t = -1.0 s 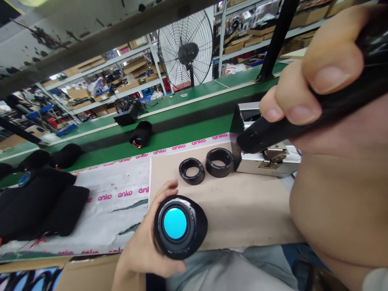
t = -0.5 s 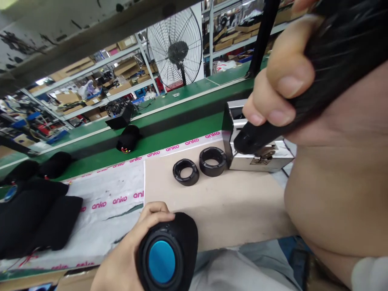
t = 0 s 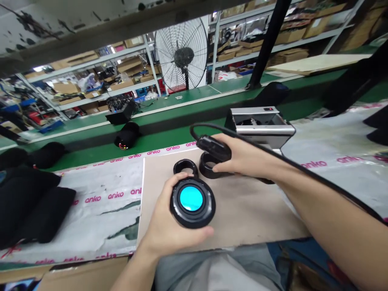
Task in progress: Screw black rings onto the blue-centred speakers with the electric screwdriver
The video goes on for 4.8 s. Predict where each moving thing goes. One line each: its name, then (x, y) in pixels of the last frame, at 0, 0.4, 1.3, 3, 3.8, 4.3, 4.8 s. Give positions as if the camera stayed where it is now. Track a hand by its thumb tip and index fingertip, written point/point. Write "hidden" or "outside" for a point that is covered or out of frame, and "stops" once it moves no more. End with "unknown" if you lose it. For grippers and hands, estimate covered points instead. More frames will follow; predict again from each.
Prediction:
black speaker with blue centre: (192, 202) (200, 207) (201, 203) (230, 190) (246, 188) stops
black electric screwdriver: (215, 149) (206, 157) (226, 178) outside outside (369, 63) outside
black plastic ring: (210, 162) (208, 167) (200, 202) (230, 190) (246, 188) stops
left hand: (213, 230)/(187, 175) (223, 236)/(193, 180) (229, 237)/(180, 166) (257, 212)/(217, 164) (282, 214)/(234, 165) (279, 212)/(237, 165) (277, 212)/(234, 164)
right hand: (213, 166)/(206, 143) (213, 170)/(202, 153) (212, 227)/(193, 170) unknown

